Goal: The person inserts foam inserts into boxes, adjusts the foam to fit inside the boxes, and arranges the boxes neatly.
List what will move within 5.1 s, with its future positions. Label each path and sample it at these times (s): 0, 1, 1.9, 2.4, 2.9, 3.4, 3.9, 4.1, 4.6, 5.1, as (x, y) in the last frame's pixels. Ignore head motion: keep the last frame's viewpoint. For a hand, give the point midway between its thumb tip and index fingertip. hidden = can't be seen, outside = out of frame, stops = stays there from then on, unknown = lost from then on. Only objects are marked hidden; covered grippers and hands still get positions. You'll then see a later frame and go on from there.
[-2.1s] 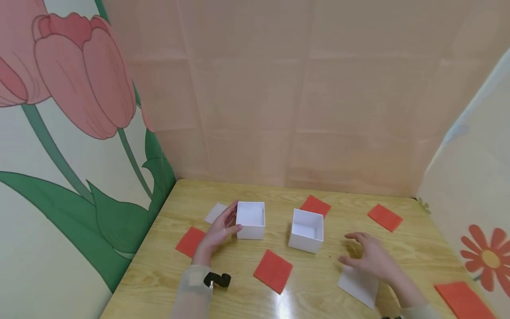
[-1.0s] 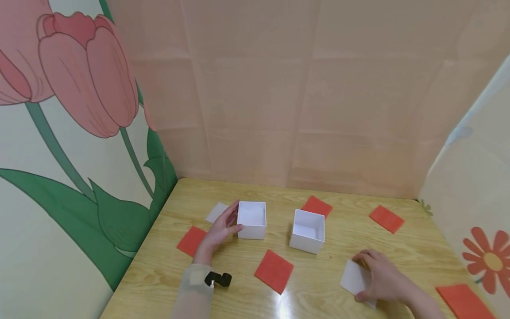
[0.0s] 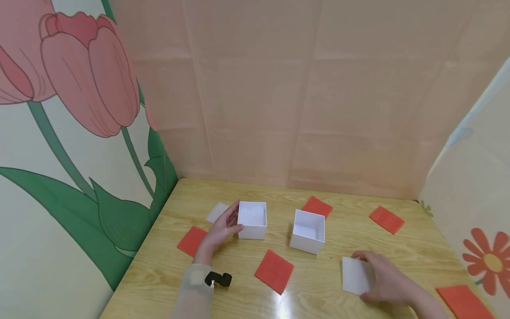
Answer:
white foam square: (358, 276) (359, 277) (360, 261) (361, 246) (353, 238) (339, 233) (316, 223) (303, 222) (271, 222) (260, 216)
right hand: (364, 278) (364, 278) (369, 264) (369, 246) (361, 239) (348, 235) (326, 227) (313, 224) (281, 224) (270, 219)

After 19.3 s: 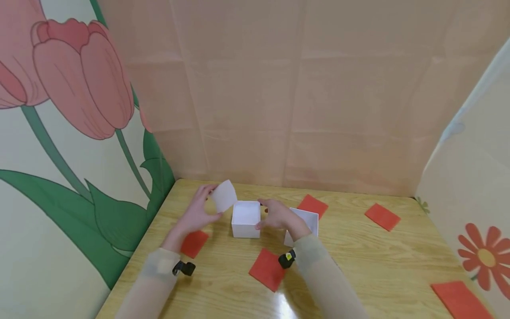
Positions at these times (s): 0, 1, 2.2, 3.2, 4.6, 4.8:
white foam square: (224, 196) (245, 212) (247, 212) (250, 211) stops
left hand: (229, 200) (251, 211) (251, 210) (263, 209) (266, 216) (265, 217)

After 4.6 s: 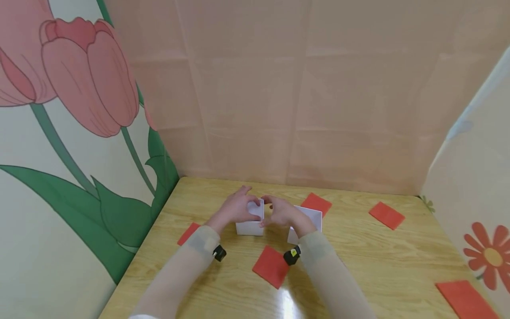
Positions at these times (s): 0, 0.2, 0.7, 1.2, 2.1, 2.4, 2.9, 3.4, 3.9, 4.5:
red foam square: (188, 234) (188, 234) (188, 234) (188, 234) (188, 234) (188, 234) (198, 230) (200, 229) (200, 229) (206, 229)
left hand: (269, 214) (268, 214) (268, 215) (259, 207) (217, 220) (211, 225) (209, 229) (206, 235) (208, 236) (211, 235)
right hand: (269, 211) (268, 211) (268, 211) (269, 210) (297, 201) (317, 205) (325, 214) (325, 219) stops

